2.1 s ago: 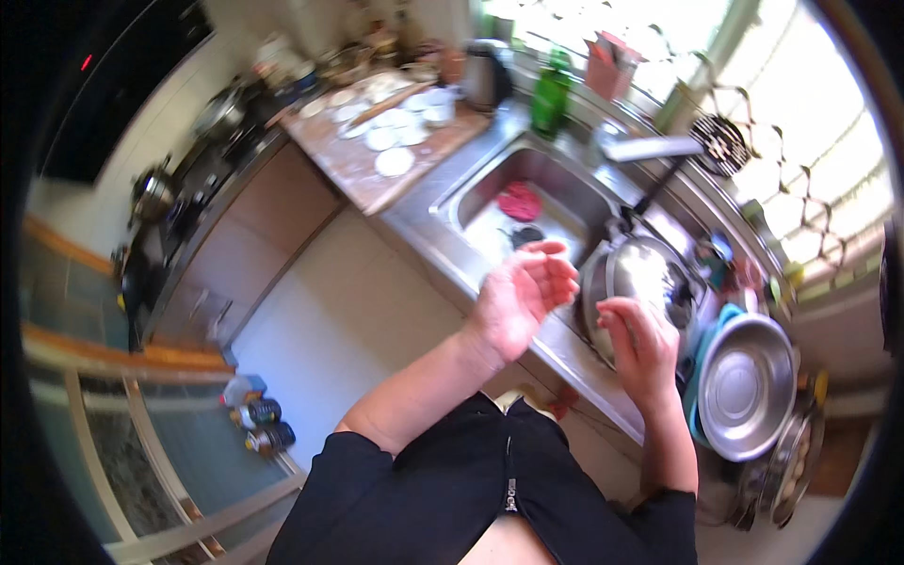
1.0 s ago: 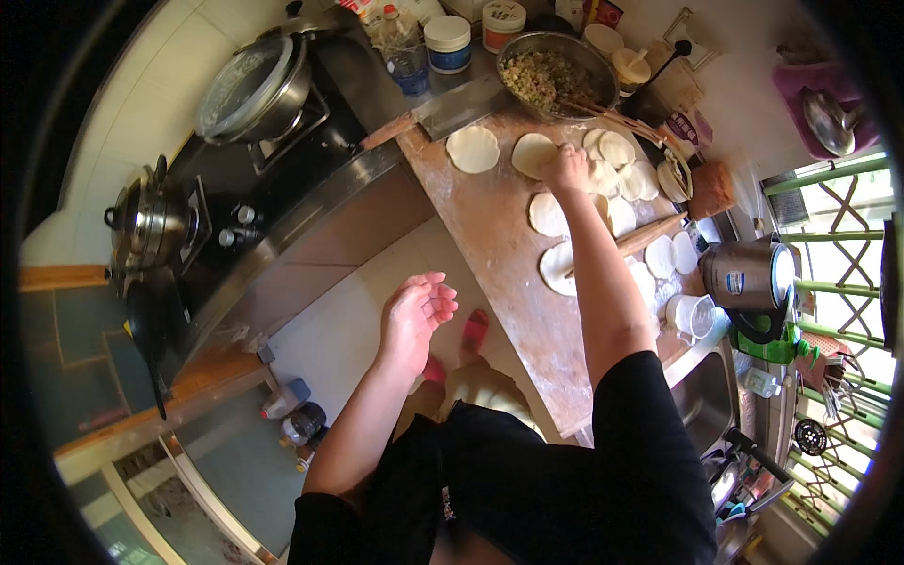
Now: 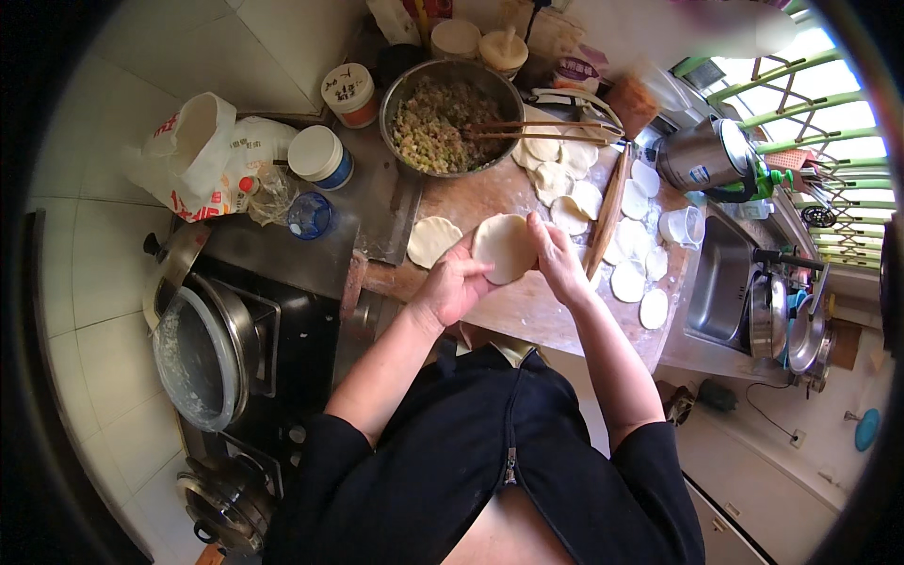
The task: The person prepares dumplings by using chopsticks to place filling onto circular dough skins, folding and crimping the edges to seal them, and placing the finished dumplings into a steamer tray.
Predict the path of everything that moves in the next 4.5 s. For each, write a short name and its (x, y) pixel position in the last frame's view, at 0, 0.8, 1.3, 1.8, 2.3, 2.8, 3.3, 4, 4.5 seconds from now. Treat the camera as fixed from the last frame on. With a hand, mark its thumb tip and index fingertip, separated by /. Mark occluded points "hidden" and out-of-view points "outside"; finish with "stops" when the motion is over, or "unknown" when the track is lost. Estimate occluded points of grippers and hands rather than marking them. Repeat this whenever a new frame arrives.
round dough skin (dumpling wrapper): (503, 247) (395, 198) (385, 184) (374, 184) (375, 177) (363, 168) (373, 130) (406, 127) (365, 150)
pair of wooden chopsticks: (540, 130) (502, 128) (496, 114) (496, 133) (497, 119) (505, 122) (529, 118) (539, 112) (522, 131)
left hand: (489, 255)/(502, 220) (381, 199)/(392, 185) (364, 191)/(377, 174) (354, 189)/(367, 175) (350, 179)/(368, 164) (333, 175)/(355, 156) (344, 130)/(366, 114) (372, 129)/(400, 111) (331, 162)/(354, 137)
right hand: (528, 217)/(512, 234) (492, 124)/(494, 129) (466, 108)/(472, 109) (485, 125)/(478, 130) (484, 113)/(483, 121) (507, 106)/(493, 118) (558, 102)/(531, 111) (548, 96)/(532, 103) (535, 115)/(515, 124)

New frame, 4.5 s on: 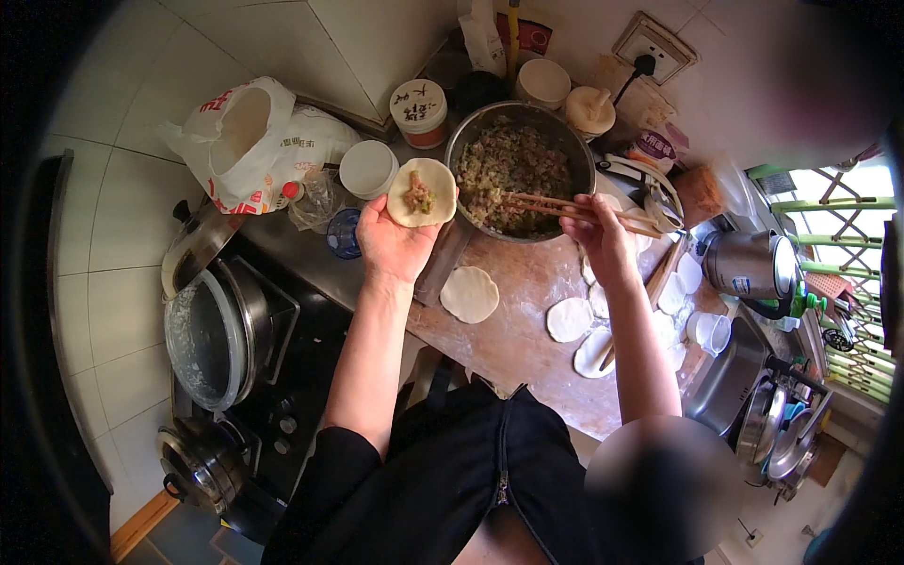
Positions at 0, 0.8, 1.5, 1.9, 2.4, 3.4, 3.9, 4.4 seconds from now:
round dough skin (dumpling wrapper): (421, 194) (494, 192) (494, 309) (524, 386) (561, 468) (539, 519) (502, 526) (491, 520)
pair of wooden chopsticks: (582, 212) (630, 227) (548, 241) stops
left hand: (383, 193)/(412, 170) (458, 171)/(496, 161) (501, 286)/(504, 282) (544, 378)/(549, 371) (578, 462)/(579, 452) (555, 516)/(559, 504) (518, 524)/(525, 513) (492, 520)/(505, 506)
right hand: (599, 196)/(577, 198) (660, 220)/(632, 212) (559, 331)/(557, 293) (547, 403)/(557, 381) (585, 466)/(591, 470) (559, 513)/(568, 509) (524, 522)/(534, 519) (514, 520)/(516, 517)

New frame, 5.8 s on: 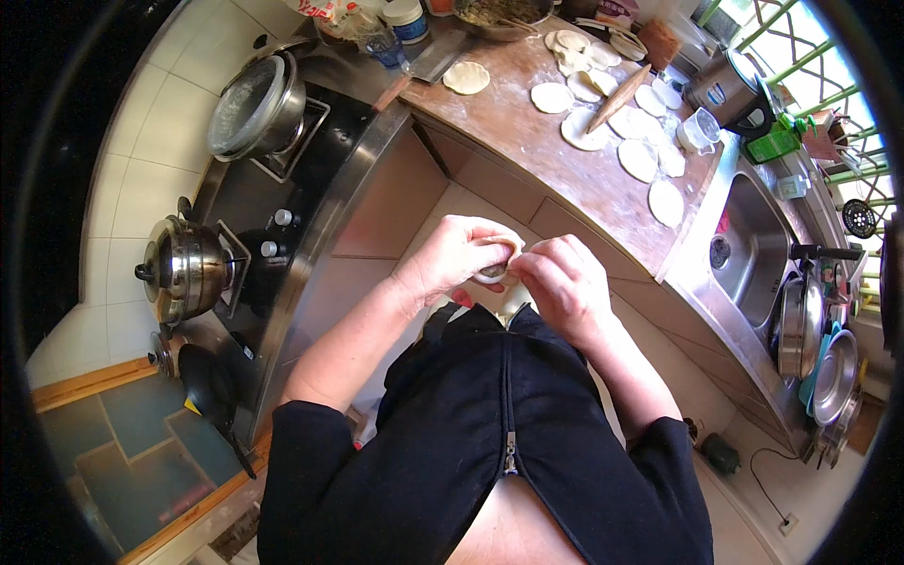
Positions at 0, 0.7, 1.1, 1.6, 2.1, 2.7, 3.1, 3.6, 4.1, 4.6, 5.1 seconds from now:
round dough skin (dumpling wrapper): (494, 260) (510, 237) (513, 245) (507, 258) (501, 256) (499, 266) (487, 275) (495, 260) (484, 266) (480, 272) (486, 251)
left hand: (512, 249)/(521, 246) (508, 219)/(521, 215) (511, 232)/(528, 226) (512, 233)/(528, 238) (506, 229)/(522, 233) (505, 242)/(520, 246) (504, 250)/(512, 256) (489, 234)/(510, 237) (492, 251)/(503, 255) (495, 257)/(504, 257) (460, 212)/(507, 226)
right hand: (524, 270)/(523, 257) (531, 250)/(536, 242) (526, 253)/(541, 233) (522, 261)/(531, 253) (518, 261)/(528, 250) (514, 263)/(529, 249) (504, 278)/(511, 267) (507, 263)/(519, 255) (492, 277)/(505, 266) (495, 276)/(501, 265) (504, 258)/(511, 247)

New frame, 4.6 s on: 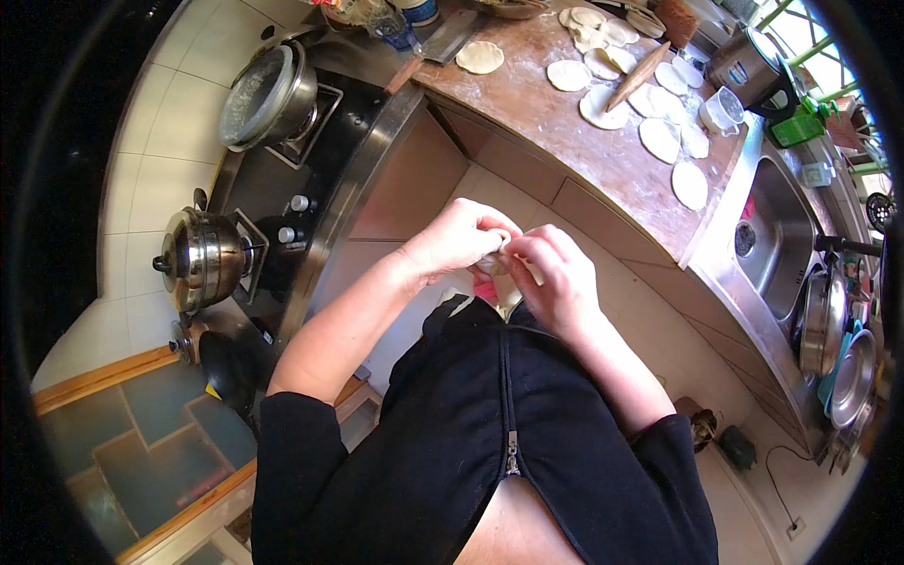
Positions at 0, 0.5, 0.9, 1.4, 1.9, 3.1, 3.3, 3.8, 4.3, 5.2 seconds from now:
round dough skin (dumpling wrapper): (494, 256) (500, 235) (509, 247) (521, 263) (607, 274) (743, 414) (761, 443) (811, 459) (850, 450) (836, 448)
left hand: (510, 240)/(520, 241) (472, 194)/(522, 209) (505, 210)/(524, 230) (520, 218)/(544, 251) (620, 231)/(635, 272) (764, 395)/(752, 428) (777, 424)/(768, 452) (825, 441)/(810, 472) (856, 423)/(846, 437) unknown
right hand: (510, 260)/(516, 249) (519, 241)/(526, 230) (526, 254)/(526, 242) (539, 263)/(538, 245) (633, 289)/(638, 279) (762, 438)/(766, 437) (769, 466)/(784, 461) (815, 467)/(820, 452) unknown

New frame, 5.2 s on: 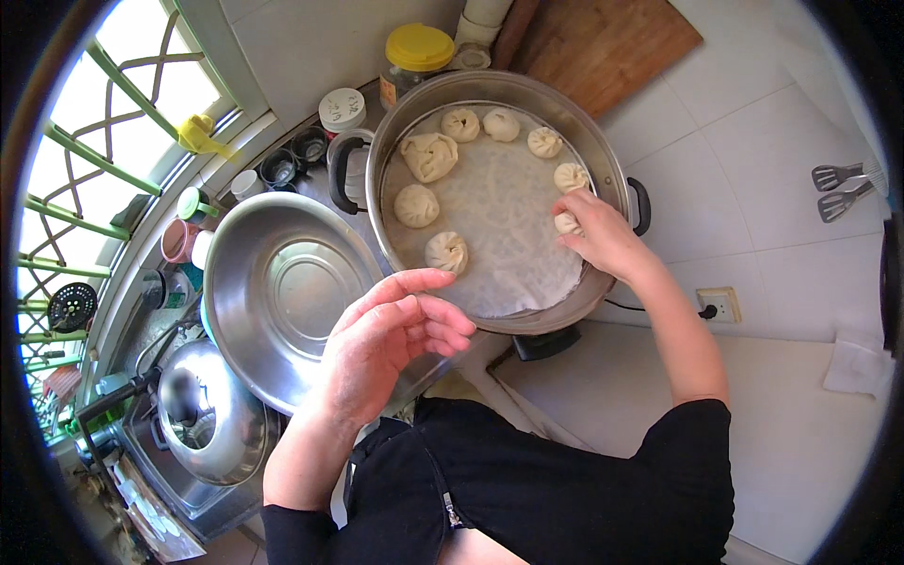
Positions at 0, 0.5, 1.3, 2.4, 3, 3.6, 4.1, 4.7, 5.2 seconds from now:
round dough skin (dumpling wrapper): (569, 222) (555, 236) hidden hidden hidden hidden hidden hidden hidden
pair of wooden chopsticks: hidden hidden (125, 528) (125, 528) (115, 519) stops
round dough skin (dumpling wrapper): (169, 522) (169, 522) (169, 522) (163, 544) (147, 550) (137, 541) (133, 538) stops
left hand: (411, 296)/(448, 278) (335, 352)/(370, 320) outside (159, 541)/(158, 533) (145, 548)/(143, 539) (137, 541)/(135, 531) (134, 539)/(131, 528) stops
right hand: (569, 240)/(562, 215) (614, 207)/(610, 189) (180, 532)/(186, 525) (156, 538)/(155, 533) (114, 503)/(112, 498) (114, 505)/(114, 501) (114, 505)/(115, 501) (107, 494)/(109, 491) (106, 492)/(111, 493)

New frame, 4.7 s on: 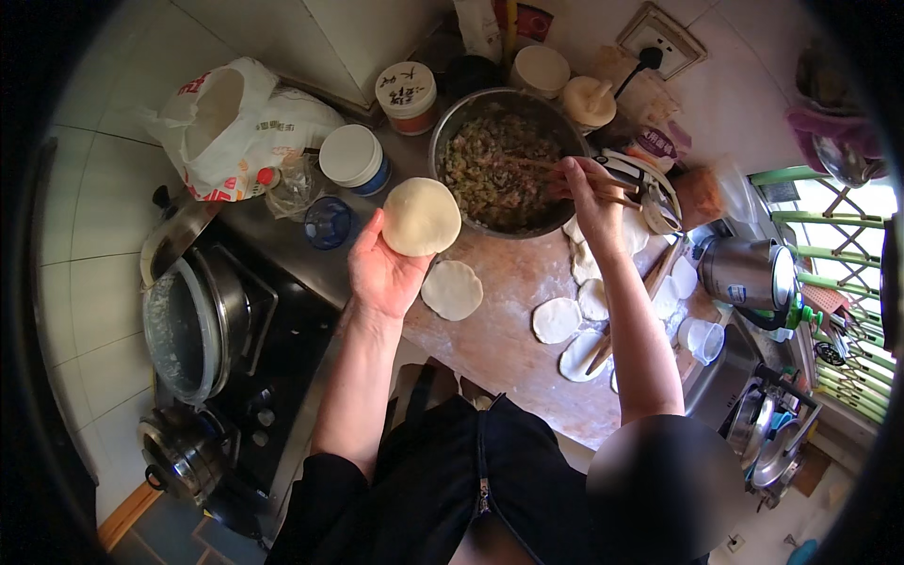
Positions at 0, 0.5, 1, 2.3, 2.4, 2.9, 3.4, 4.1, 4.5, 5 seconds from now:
pair of wooden chopsticks: (576, 177) (578, 203) (570, 215) (587, 210) (612, 215) (658, 231) (552, 230) (601, 211) (522, 221) (531, 212)
round dough skin (dumpling wrapper): (421, 216) (397, 206) (462, 181) (407, 181) (443, 177) (475, 189) (419, 228) (412, 199) (414, 197) (419, 203)
left hand: (377, 212)/(402, 192) (358, 200)/(389, 175) (412, 164)/(458, 148) (367, 170)/(397, 150) (396, 161)/(435, 144) (435, 171)/(467, 152) (387, 221)/(416, 185) (383, 197)/(410, 168) (386, 196)/(413, 167) (392, 202)/(414, 173)
right hand: (568, 163)/(560, 163) (603, 184)/(581, 189) (611, 207)/(587, 202) (624, 195)/(597, 197) (653, 197)/(620, 196) (677, 210)/(651, 203) (543, 215)/(536, 209) (587, 190)/(579, 184) (521, 201)/(518, 193) (511, 195)/(506, 188)

